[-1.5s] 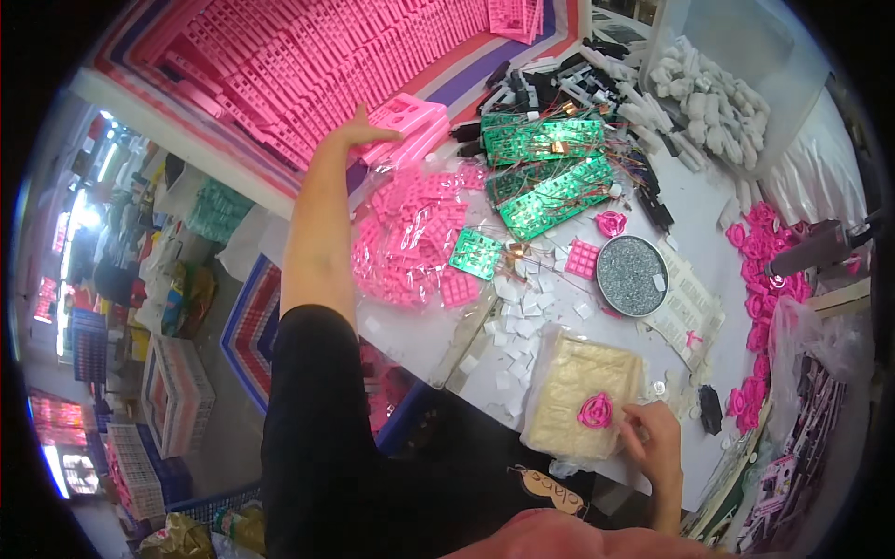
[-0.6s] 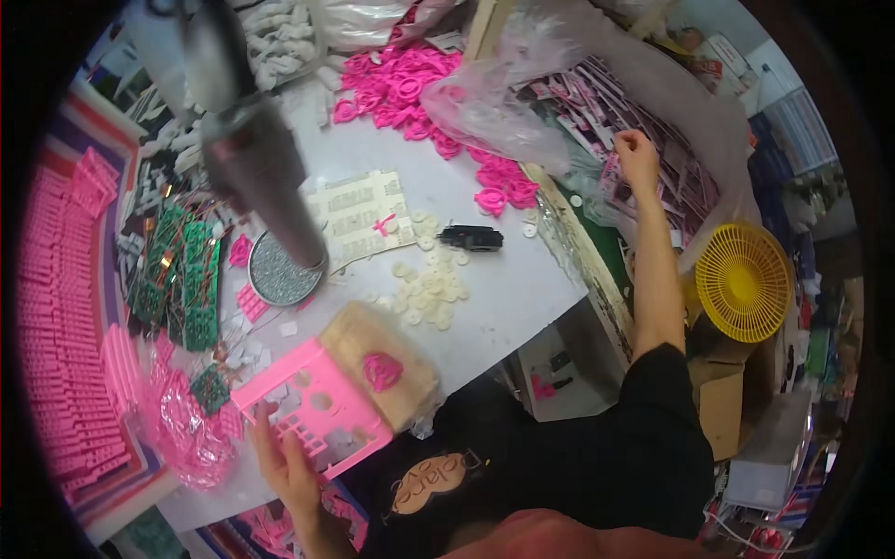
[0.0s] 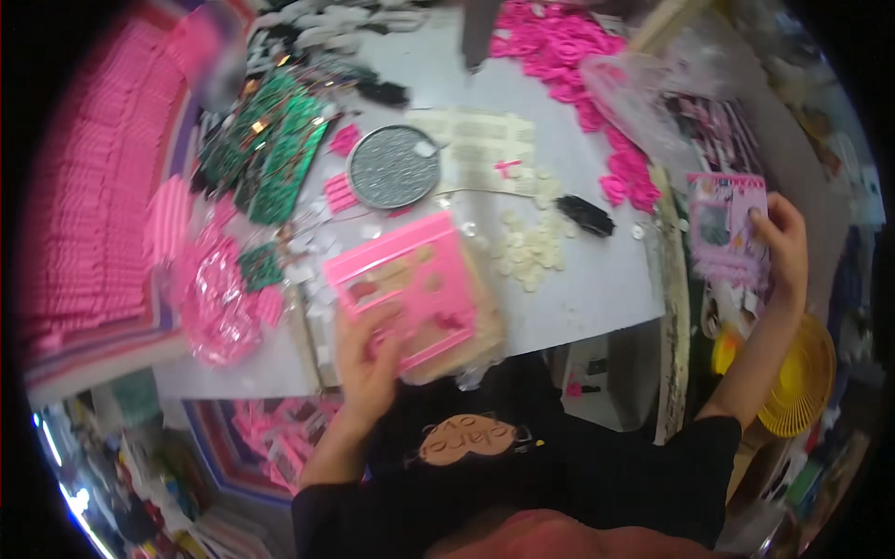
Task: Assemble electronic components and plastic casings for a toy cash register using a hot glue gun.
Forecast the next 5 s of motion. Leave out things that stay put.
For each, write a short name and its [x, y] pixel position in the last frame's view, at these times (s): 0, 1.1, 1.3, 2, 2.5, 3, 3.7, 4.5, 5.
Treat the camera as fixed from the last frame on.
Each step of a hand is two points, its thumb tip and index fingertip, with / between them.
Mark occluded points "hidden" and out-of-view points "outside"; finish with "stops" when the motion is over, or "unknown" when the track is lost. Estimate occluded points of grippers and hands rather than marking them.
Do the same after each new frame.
pink plastic casing panel: [403, 291] [397, 285] [398, 289] [383, 302] [389, 282] [379, 290] [423, 307] [416, 308] [416, 308]
Hello Kitty printed faceplate: [727, 228] [390, 305] [393, 310] [388, 312] [391, 293] [389, 303] hidden hidden hidden
left hand: [400, 339]/[397, 307] [403, 318]/[314, 263] [404, 322]/[319, 270] [309, 280]/[328, 278] [335, 305]/[361, 305] [319, 286]/[330, 267] [422, 361]/[434, 332] [431, 357]/[438, 337] [446, 337]/[445, 332]
right hand: [747, 218]/[745, 211] [433, 334]/[429, 272] [432, 347]/[430, 278] [450, 353]/[424, 303] [451, 330]/[431, 301] [447, 324]/[433, 307] [480, 310]/[450, 270] [483, 253]/[475, 238] [457, 335]/[448, 317]

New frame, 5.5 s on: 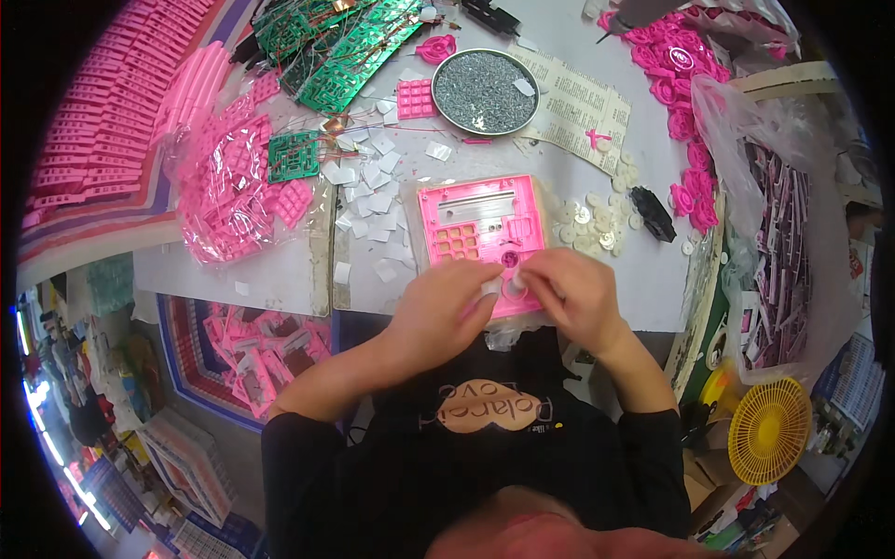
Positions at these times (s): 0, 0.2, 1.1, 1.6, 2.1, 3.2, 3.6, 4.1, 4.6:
grey hanging electric screwdriver: [646, 11] [646, 11] [646, 11] [705, 72] [700, 242] [583, 298] [737, 155] [738, 137] [774, 38]
small white plastic disc: [516, 279] [515, 276] [510, 261] stops
pink plastic casing panel: hidden hidden hidden hidden hidden hidden [160, 104] [133, 75] [513, 212]
left hand: [492, 298]/[498, 279] [482, 306]/[490, 283] [490, 110]/[487, 107] [521, 163]/[510, 159] [514, 260]/[513, 254] [498, 297]/[501, 281] [350, 128]/[342, 104] [185, 97]/[164, 96] [449, 257]/[400, 176]
right hand: [526, 279]/[529, 266] [523, 260]/[526, 249] [619, 150]/[677, 111] [621, 107]/[616, 37] [599, 272]/[608, 217] [506, 277]/[521, 274] [647, 166]/[652, 120] [665, 147]/[693, 105] [527, 247]/[508, 212]

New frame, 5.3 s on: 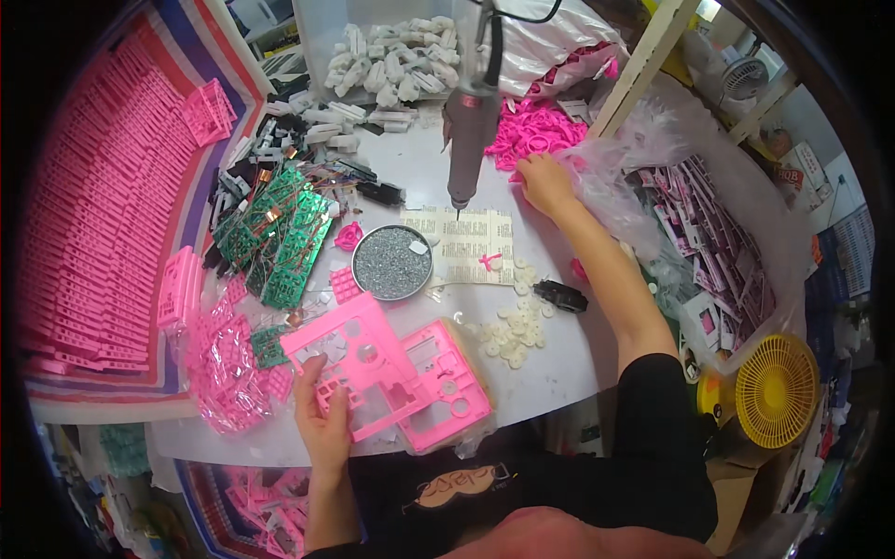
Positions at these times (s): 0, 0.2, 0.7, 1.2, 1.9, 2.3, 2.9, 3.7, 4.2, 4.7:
pink plastic casing panel: [358, 366] [341, 378] [300, 367] [308, 360] [336, 370] [302, 402] [352, 372] [189, 353] [189, 310] [189, 310]
Hello Kitty printed faceplate: hidden hidden hidden hidden hidden hidden [619, 265] [682, 252] hidden hidden
magenta plastic knob: [517, 177] [515, 221] [545, 251] stops
left hand: [341, 391]/[323, 362] [328, 397]/[309, 369] [297, 396]/[274, 371] [312, 391]/[289, 366] [308, 397]/[287, 369] [296, 426]/[268, 401] [334, 399]/[313, 370] [168, 363]/[158, 354] [259, 368]/[245, 356] [326, 404]/[317, 389]
right hand: [525, 182]/[524, 176] [525, 217]/[520, 210] [474, 144]/[467, 131] [490, 186]/[487, 169] [694, 244]/[697, 239] [703, 228]/[706, 227] [661, 274]/[655, 268] [670, 266]/[672, 247] [587, 309]/[581, 305] [488, 362]/[480, 348]

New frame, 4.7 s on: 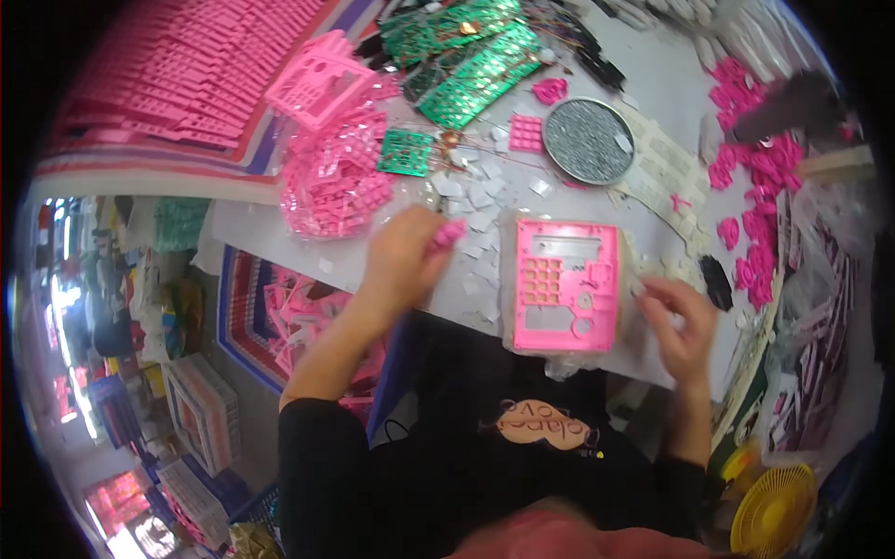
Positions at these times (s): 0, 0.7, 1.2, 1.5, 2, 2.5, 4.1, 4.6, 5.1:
pink button keypad: [449, 233] [546, 291] stops
small square circuit board with wires: [406, 152] [406, 152] [406, 152] [406, 152] [434, 132] [521, 233] [467, 233] [571, 368] [554, 348]
left hand: [443, 247]/[444, 227] [495, 305]/[501, 279] [478, 286]/[482, 262] [426, 182]/[420, 165] [447, 151]/[436, 139] [474, 238]/[473, 202] [463, 233]/[484, 209] [545, 368]/[559, 362] [540, 362]/[550, 350]
right hand: [645, 304]/[647, 285] [542, 281]/[542, 267] [534, 350]/[531, 280] [526, 364]/[530, 284] [543, 319]/[537, 264] [543, 210]/[539, 211] [572, 217]/[556, 231] [631, 386]/[640, 343] [576, 394]/[557, 346]

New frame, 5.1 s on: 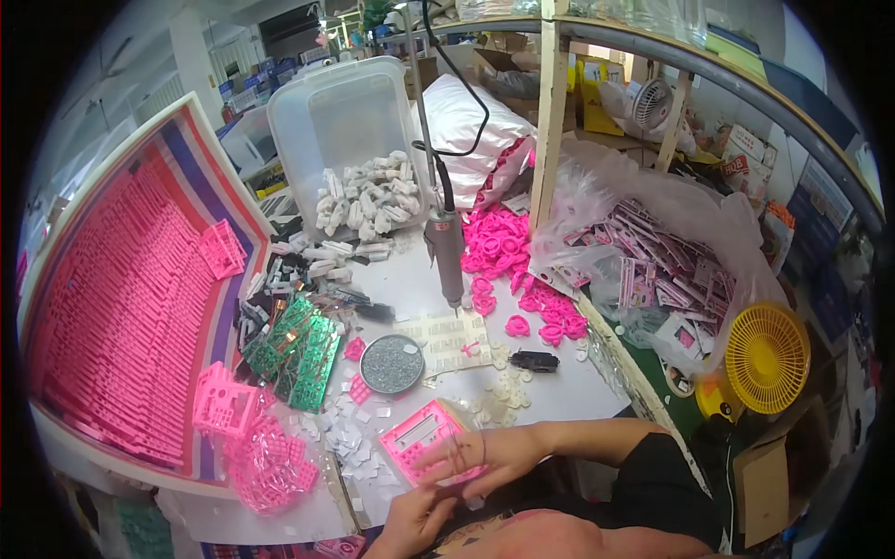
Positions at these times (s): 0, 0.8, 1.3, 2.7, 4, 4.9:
small square circuit board with wires: [454, 489] [492, 472] [552, 454] [497, 453] [414, 454] [409, 453]
left hand: [449, 501]/[451, 492] [481, 493]/[481, 476] [362, 431]/[352, 416] [349, 395]/[338, 360] [445, 531]/[439, 512] [455, 507]/[429, 474]
right hand: [462, 494]/[423, 478] [498, 473]/[464, 459] [566, 453]/[544, 434] [519, 451]/[496, 433] [428, 454]/[413, 442] [447, 482]/[428, 460]

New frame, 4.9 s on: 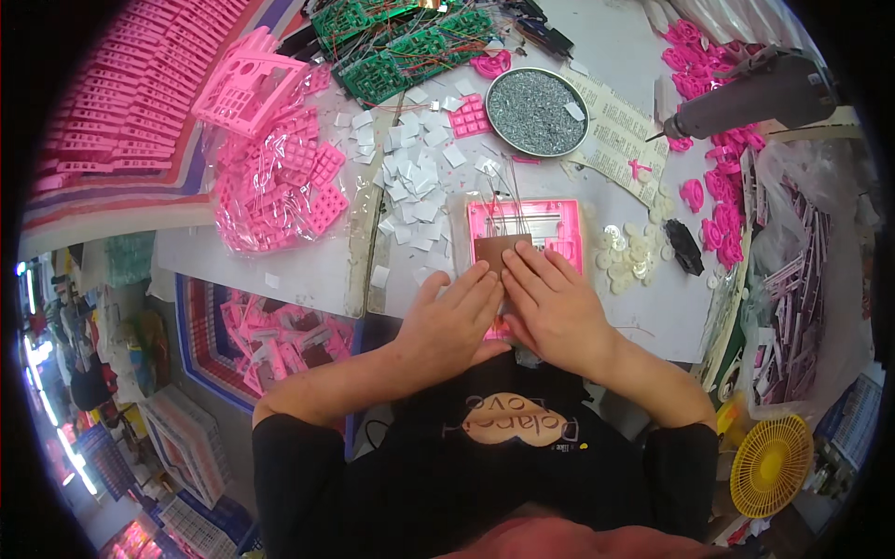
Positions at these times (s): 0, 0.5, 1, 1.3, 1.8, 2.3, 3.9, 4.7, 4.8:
grey hanging electric screwdriver: [755, 98] [755, 98] [755, 98] [755, 98] [755, 98] [755, 98] [532, 238] [658, 222] [636, 234]
left hand: [499, 347]/[497, 290] [493, 326]/[500, 281] [533, 121]/[520, 117] [527, 110]/[512, 107] [515, 234]/[515, 224] [504, 279]/[508, 265] [488, 281]/[484, 268] [512, 332]/[510, 282] [514, 331]/[512, 283]
right hand: [514, 317]/[511, 274] [508, 329]/[509, 281] [492, 313]/[499, 284] [490, 309]/[499, 283] [507, 285]/[509, 261] [514, 294]/[513, 263] [470, 271]/[477, 236] [549, 223]/[564, 191] [535, 232]/[551, 201]

